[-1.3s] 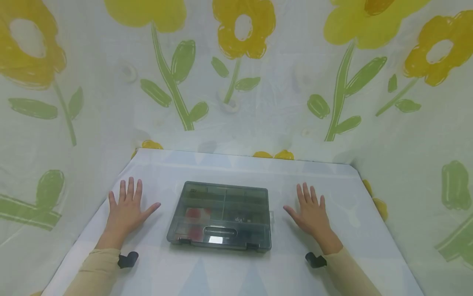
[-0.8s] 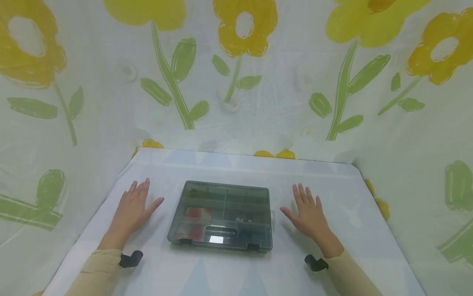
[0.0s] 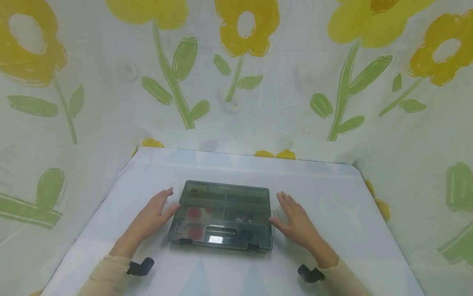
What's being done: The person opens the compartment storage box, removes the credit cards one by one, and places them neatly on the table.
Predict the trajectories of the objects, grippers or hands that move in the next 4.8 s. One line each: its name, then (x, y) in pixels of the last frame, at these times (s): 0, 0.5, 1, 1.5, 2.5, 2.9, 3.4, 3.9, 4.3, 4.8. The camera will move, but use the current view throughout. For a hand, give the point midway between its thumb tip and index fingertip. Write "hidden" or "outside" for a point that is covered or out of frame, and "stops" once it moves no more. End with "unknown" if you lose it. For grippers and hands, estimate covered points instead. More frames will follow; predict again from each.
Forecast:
left hand: (173, 198) (180, 206) (184, 213) (185, 216) unknown
right hand: (272, 207) (262, 216) (254, 225) (252, 228) stops

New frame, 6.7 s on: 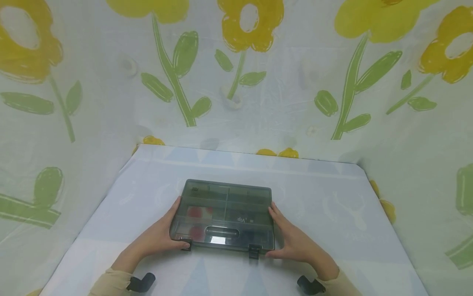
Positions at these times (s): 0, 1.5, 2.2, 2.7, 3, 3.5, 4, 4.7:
left hand: (183, 221) (181, 214) (178, 200) (175, 186) (173, 181) (173, 172) (169, 165) (169, 158)
right hand: (266, 232) (268, 225) (273, 209) (274, 198) (275, 191) (277, 180) (276, 169) (278, 165)

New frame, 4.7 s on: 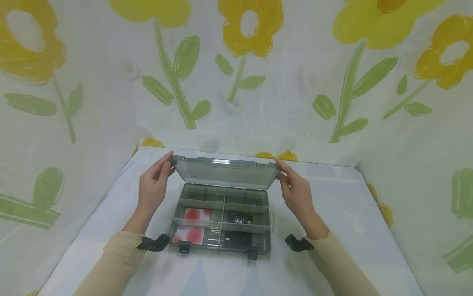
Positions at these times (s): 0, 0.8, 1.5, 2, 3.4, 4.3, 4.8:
left hand: (169, 159) (177, 152) (183, 158) (185, 164) (187, 175) (188, 178) (188, 180)
right hand: (277, 167) (276, 154) (273, 158) (270, 165) (264, 177) (263, 182) (263, 184)

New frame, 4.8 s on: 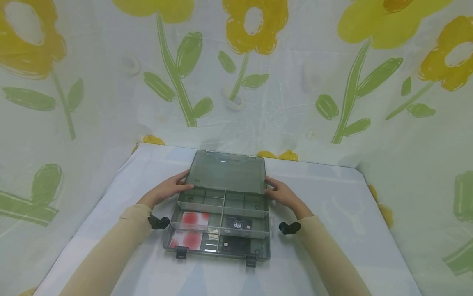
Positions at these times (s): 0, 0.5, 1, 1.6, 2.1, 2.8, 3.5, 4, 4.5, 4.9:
left hand: (188, 178) (187, 179) (187, 181) (185, 189) (183, 196) (180, 195) (180, 204) unknown
right hand: (264, 184) (263, 184) (264, 184) (265, 187) (265, 191) (256, 204) (251, 219) (247, 220) (242, 221) (240, 221)

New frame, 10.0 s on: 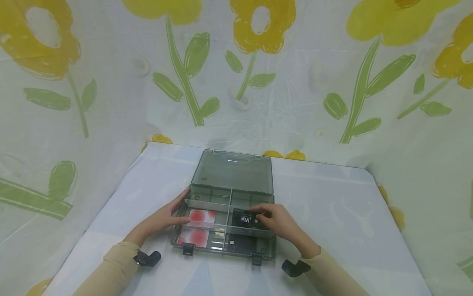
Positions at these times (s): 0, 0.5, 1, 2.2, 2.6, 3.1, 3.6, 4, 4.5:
black VIP card: (245, 219) (252, 214) (261, 213) (295, 208) (294, 210) stops
right hand: (252, 215) (258, 211) (267, 208) (300, 202) stops

